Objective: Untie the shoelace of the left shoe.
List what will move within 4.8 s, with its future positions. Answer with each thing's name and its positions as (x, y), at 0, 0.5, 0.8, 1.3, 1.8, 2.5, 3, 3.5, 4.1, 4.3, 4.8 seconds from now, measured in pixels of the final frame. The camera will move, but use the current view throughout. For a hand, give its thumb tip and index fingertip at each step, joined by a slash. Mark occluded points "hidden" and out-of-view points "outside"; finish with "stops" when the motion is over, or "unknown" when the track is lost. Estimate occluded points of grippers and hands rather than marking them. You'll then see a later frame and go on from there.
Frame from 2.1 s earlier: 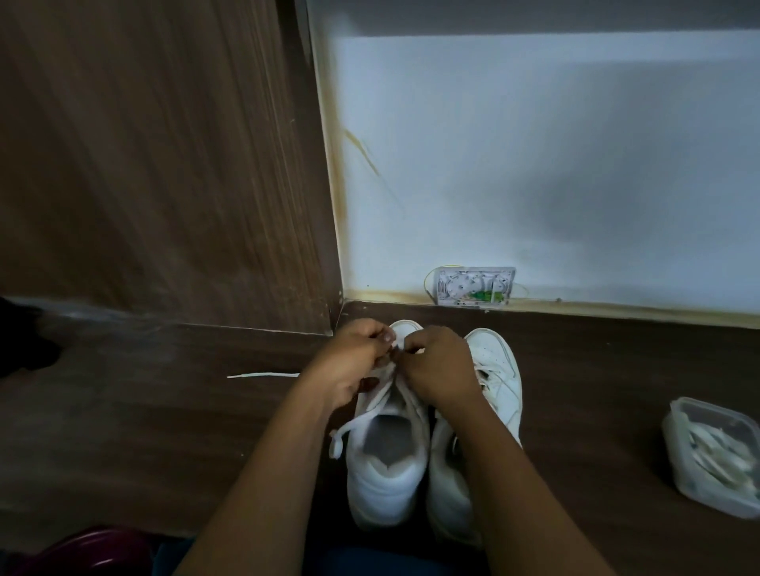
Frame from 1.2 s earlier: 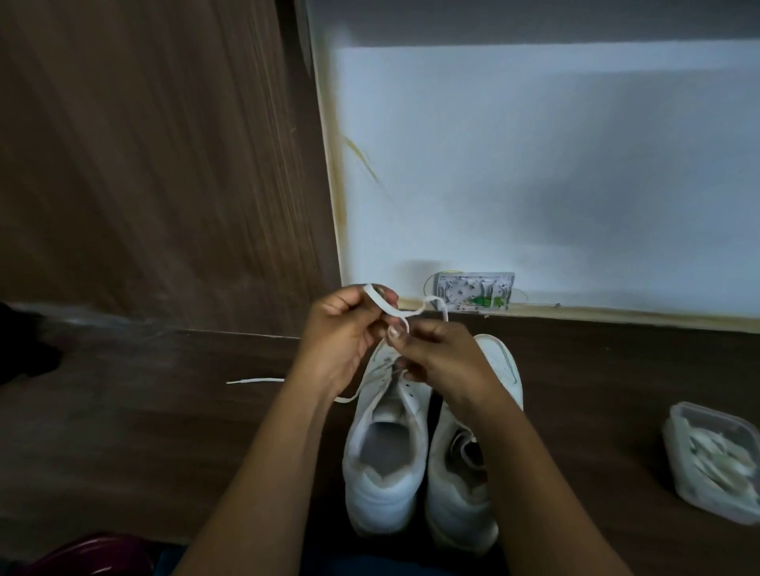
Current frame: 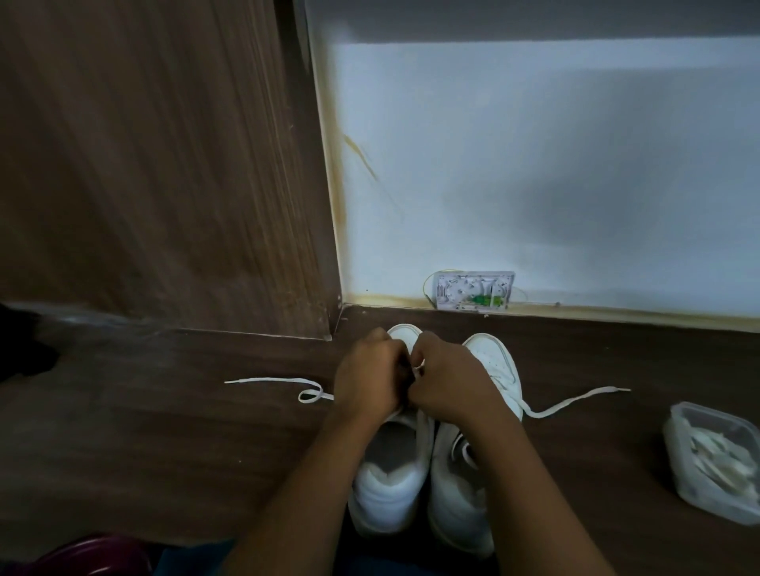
white shoelace: (416, 371) (400, 356) (402, 340) (373, 327) (394, 323) (307, 335) (297, 381) (288, 391) (292, 389) (385, 372) (298, 392)
left hand: (401, 363)/(404, 364) (405, 342)/(398, 344) (403, 374)/(419, 348) (377, 311)/(383, 310) (402, 319)/(418, 318) (288, 283)/(298, 282) (378, 371)/(384, 367) (398, 375)/(405, 361) (385, 397)/(382, 374) (398, 397)/(387, 379) (396, 346)/(401, 357)
right hand: (416, 378)/(413, 359) (411, 358)/(409, 362) (411, 332)/(401, 328) (412, 331)/(410, 346) (411, 305)/(393, 285) (406, 367)/(401, 360) (404, 366)/(402, 353) (402, 359)/(393, 360) (400, 354)/(405, 359) (407, 359)/(405, 366) (405, 358)/(404, 363)

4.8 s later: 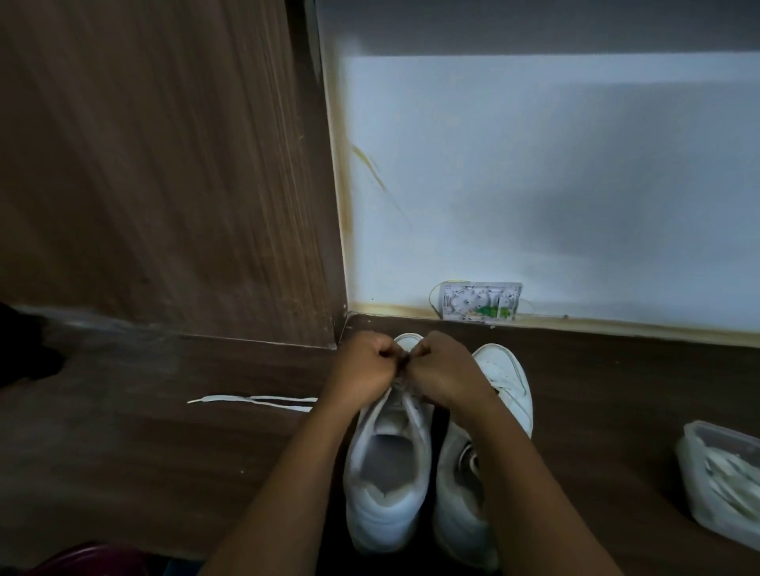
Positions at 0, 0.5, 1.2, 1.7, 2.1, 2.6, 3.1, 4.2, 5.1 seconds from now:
white shoelace: (303, 403) (402, 364) (412, 332) (414, 324) (472, 301) (459, 307) (466, 315) (420, 362) (380, 351)
left hand: (402, 357)/(407, 369) (401, 354)/(414, 353) (401, 338)/(415, 335) (406, 309)/(425, 303) (396, 366)/(405, 373) (414, 354)/(422, 362) (376, 312)/(385, 321) (398, 363)/(406, 363) (364, 329)/(358, 338)
right hand: (411, 370)/(410, 375) (412, 368)/(426, 380) (400, 335)/(393, 342) (396, 352)/(390, 362) (476, 287)/(463, 285) (435, 302)/(416, 314) (466, 299)/(450, 300) (422, 364)/(414, 359) (436, 360)/(431, 368)

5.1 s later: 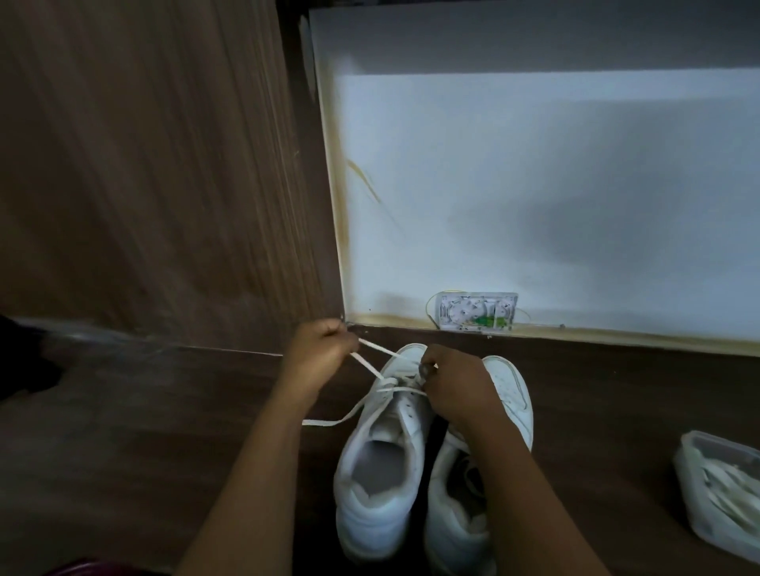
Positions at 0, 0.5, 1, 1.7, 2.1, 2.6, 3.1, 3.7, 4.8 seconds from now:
white shoelace: (375, 362) (394, 337) (407, 321) (373, 348) (424, 376) (420, 388) (425, 376) (415, 389) (410, 356)
left hand: (359, 340)/(353, 350) (387, 325)/(409, 317) (393, 367)/(402, 364) (335, 356)/(331, 357) (406, 375)/(421, 376) (399, 387)/(410, 386) (413, 384)/(409, 385) (403, 384)/(403, 395) (406, 368)/(412, 365)
right hand: (432, 370)/(426, 379) (389, 361)/(386, 367) (399, 324)/(393, 341) (439, 352)/(424, 345) (426, 378)/(422, 368) (432, 380)/(426, 379) (416, 375)/(411, 368) (423, 383)/(419, 391) (424, 361)/(415, 360)

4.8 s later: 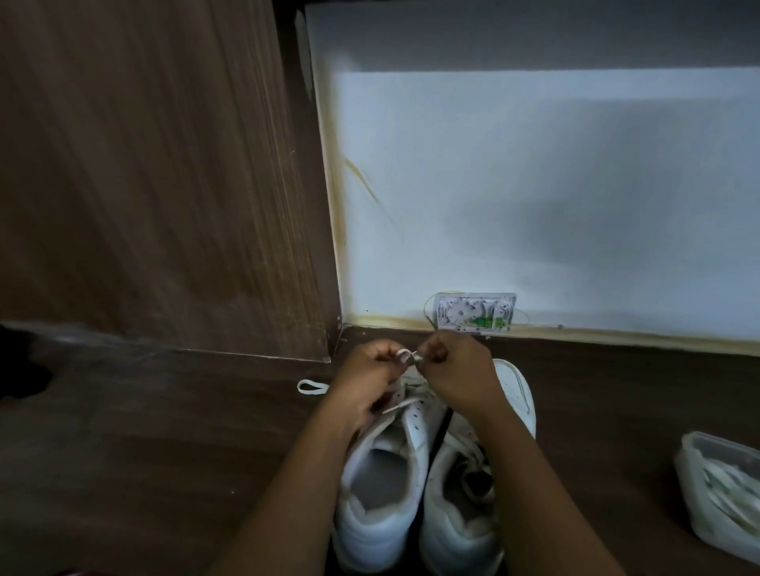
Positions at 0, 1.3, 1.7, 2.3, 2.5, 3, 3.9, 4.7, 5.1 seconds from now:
white shoelace: (408, 359) (410, 343) (400, 298) (408, 367) (400, 367) (395, 367) (413, 366) (411, 332) (393, 339)
left hand: (405, 371)/(411, 367) (415, 336)/(419, 325) (414, 348)/(419, 350) (402, 403)/(407, 377) (390, 394)/(397, 388) (375, 392)/(383, 383) (392, 364)/(416, 365) (402, 323)/(411, 323) (391, 328)/(401, 330)
right hand: (423, 364)/(414, 362) (420, 367)/(422, 383) (423, 323)/(418, 311) (408, 380)/(408, 379) (413, 377)/(407, 376) (408, 378)/(410, 360) (408, 380)/(408, 364) (399, 355)/(390, 361) (394, 370)/(392, 353)

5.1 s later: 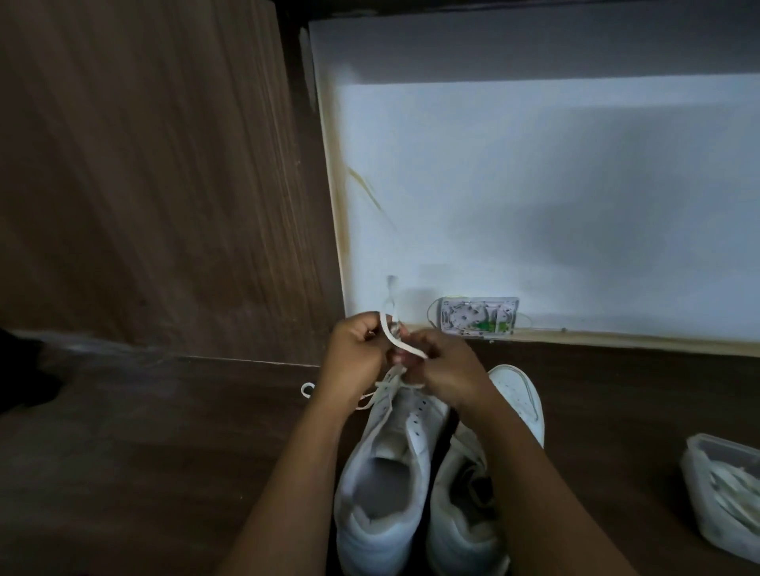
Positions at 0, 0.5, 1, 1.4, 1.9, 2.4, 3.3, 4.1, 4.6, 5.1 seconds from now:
white shoelace: (398, 344) (418, 353) (411, 359) (400, 364) (404, 356) (390, 344) (392, 355) (394, 330) (392, 339) (384, 362)
left hand: (395, 333)/(405, 335) (397, 374)/(393, 390) (410, 398)/(410, 364) (390, 389)/(388, 397) (400, 391)/(399, 399) (383, 332)/(391, 374) (397, 362)/(406, 372) (376, 298)/(387, 309) (403, 340)/(402, 354) (396, 362)/(381, 379)
right hand: (399, 375)/(396, 358) (417, 345)/(414, 333) (412, 382)/(404, 377) (399, 368)/(407, 382) (394, 340)/(397, 351) (426, 374)/(443, 379) (402, 413)/(397, 384) (402, 411)/(402, 369) (403, 413)/(402, 372) (404, 406)/(418, 398)

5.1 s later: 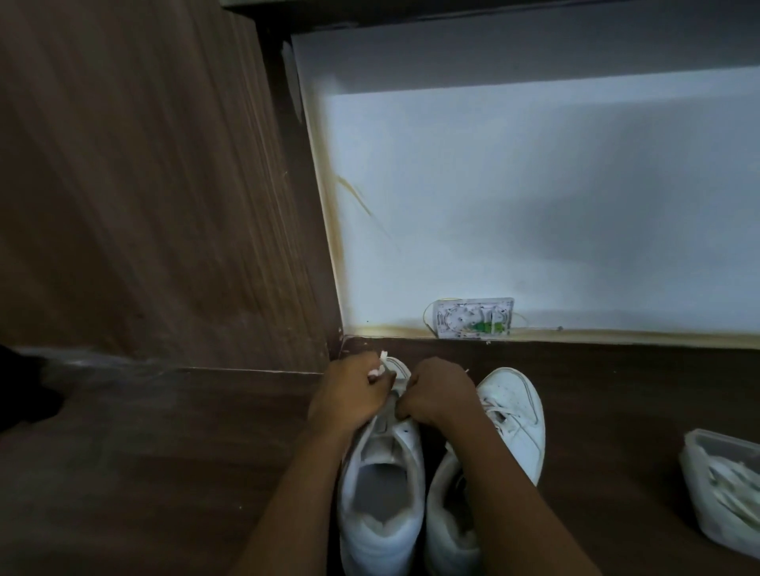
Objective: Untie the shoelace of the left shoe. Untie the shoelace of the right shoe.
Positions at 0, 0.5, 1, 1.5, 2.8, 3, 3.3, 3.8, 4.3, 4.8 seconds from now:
white sneaker: (482, 473) (482, 473) (482, 473) (482, 473) (482, 473) (482, 473) (482, 473) (482, 473) (482, 473) (519, 488)
white shoelace: (379, 367) (361, 356) (375, 328) (272, 375) (317, 520) (340, 575) outside (270, 499) (275, 483) (275, 483)
left hand: (390, 367)/(376, 385) (347, 297)/(342, 315) (356, 315)/(362, 347) (263, 351)/(275, 361) (294, 500)/(304, 473) (288, 459)/(281, 462) (292, 470)/(307, 463) (277, 444)/(283, 433) (409, 425)/(429, 388) (509, 464)/(501, 432)
right hand: (400, 410)/(414, 402) (367, 366)/(360, 381) (386, 301)/(373, 309) (264, 374)/(247, 365) (301, 450)/(309, 444) (273, 480)/(285, 476) (287, 511)/(298, 502) (289, 432)/(285, 434) (407, 404)/(418, 413) (522, 425)/(510, 424)

